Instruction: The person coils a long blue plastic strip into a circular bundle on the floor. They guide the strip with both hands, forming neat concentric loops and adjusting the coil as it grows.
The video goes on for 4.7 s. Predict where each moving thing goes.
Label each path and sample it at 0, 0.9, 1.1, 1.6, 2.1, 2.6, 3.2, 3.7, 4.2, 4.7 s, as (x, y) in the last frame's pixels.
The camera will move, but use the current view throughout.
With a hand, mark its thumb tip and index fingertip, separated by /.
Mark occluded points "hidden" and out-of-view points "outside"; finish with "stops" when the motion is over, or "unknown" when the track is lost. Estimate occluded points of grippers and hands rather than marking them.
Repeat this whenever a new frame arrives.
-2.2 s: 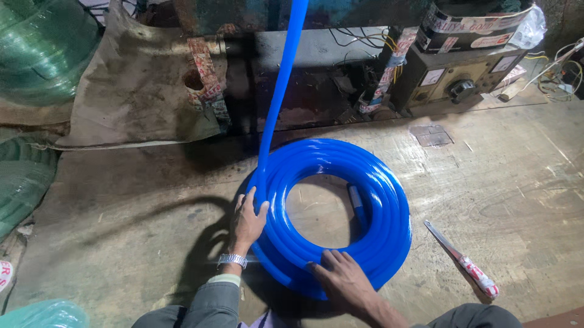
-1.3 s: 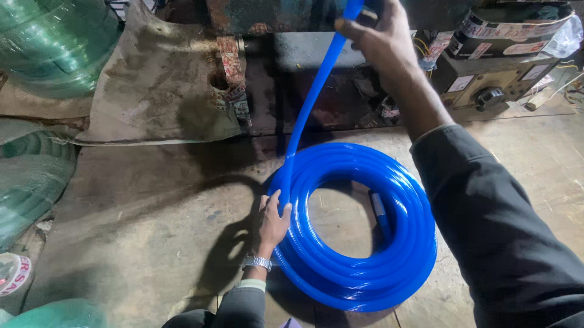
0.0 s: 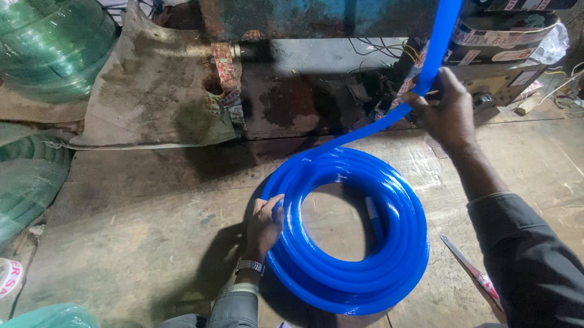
right hand: (402, 96)/(419, 85) (406, 117)/(420, 105) (401, 120)/(413, 107) (417, 130)/(424, 119) (419, 139)/(427, 127) (421, 138)/(433, 125) (419, 149)/(427, 137) (414, 162)/(424, 151) (413, 175)/(424, 163) (424, 163)/(437, 151)

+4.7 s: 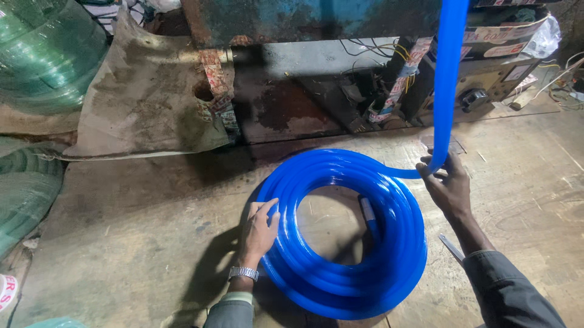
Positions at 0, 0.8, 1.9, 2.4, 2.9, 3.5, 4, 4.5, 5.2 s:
long blue plastic hose: (337, 169) (338, 170) (342, 171) (344, 170) (346, 171) (358, 173) (353, 170) (355, 170) (359, 170)
left hand: (277, 214)/(277, 199) (279, 221)/(276, 200) (279, 223)/(277, 207) (278, 224)/(278, 208) (354, 189)/(344, 166) (390, 214)/(393, 203) (394, 245)/(408, 235) (365, 246)/(358, 267) (359, 251)/(370, 279)
right hand: (416, 163)/(429, 151) (417, 194)/(422, 182) (413, 231)/(420, 216) (410, 240)/(411, 222) (401, 246)/(397, 227) (416, 251)/(414, 216) (442, 219)/(429, 215) (441, 201)/(435, 190) (426, 210)/(421, 206)

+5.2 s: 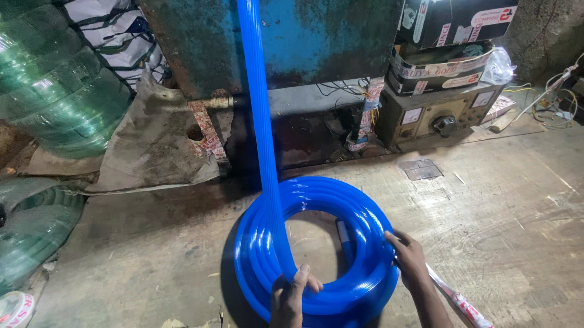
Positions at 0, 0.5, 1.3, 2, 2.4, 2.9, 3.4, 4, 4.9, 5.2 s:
left hand: (304, 266)/(314, 292) (316, 273)/(328, 299) (306, 279)/(321, 301) (303, 290)/(313, 302) (295, 290)/(303, 294) (298, 293)/(305, 307) (294, 300)/(295, 297) (251, 256)/(244, 262) (244, 258)/(248, 267) (244, 256)/(235, 271)
right hand: (384, 231)/(386, 229) (381, 240)/(391, 233) (381, 248)/(387, 231) (382, 266)/(391, 241) (376, 275)/(389, 252) (362, 322)/(360, 304) (356, 323)/(356, 311) (346, 325)/(342, 319) (328, 327)/(319, 317) outside/(307, 315)

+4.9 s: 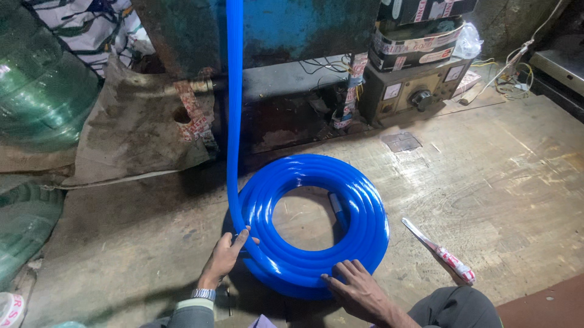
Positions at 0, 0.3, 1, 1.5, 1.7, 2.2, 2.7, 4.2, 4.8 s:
long blue plastic hose: (311, 172) (306, 172) (306, 173) (305, 173) (305, 172) (305, 172) (306, 172) (296, 170) (300, 169)
left hand: (247, 230)/(250, 239) (246, 228)/(238, 244) (248, 232)/(235, 225) (251, 232)/(239, 225) (251, 232)/(235, 218) (247, 223)/(233, 210) (247, 222)/(236, 208) (243, 219)/(243, 206) (244, 215)/(245, 204)
right hand: (331, 283)/(322, 275) (327, 286)/(311, 276) (312, 291)/(300, 277) (295, 287)/(286, 270) (291, 284)/(281, 266) (283, 280)/(275, 263) (273, 281)/(268, 259) (268, 87)/(271, 78) (329, 95)/(333, 84)

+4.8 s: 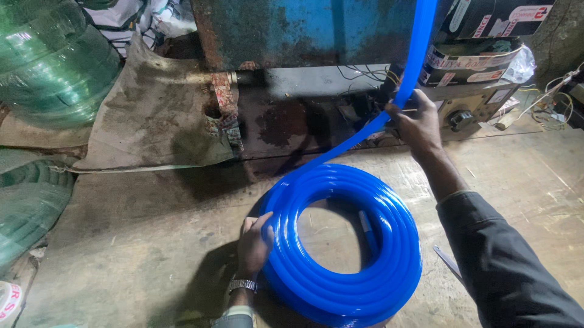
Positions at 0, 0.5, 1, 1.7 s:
right hand: (386, 107)/(393, 96) (366, 124)/(375, 117) (379, 130)/(391, 122) (372, 138)/(383, 127)

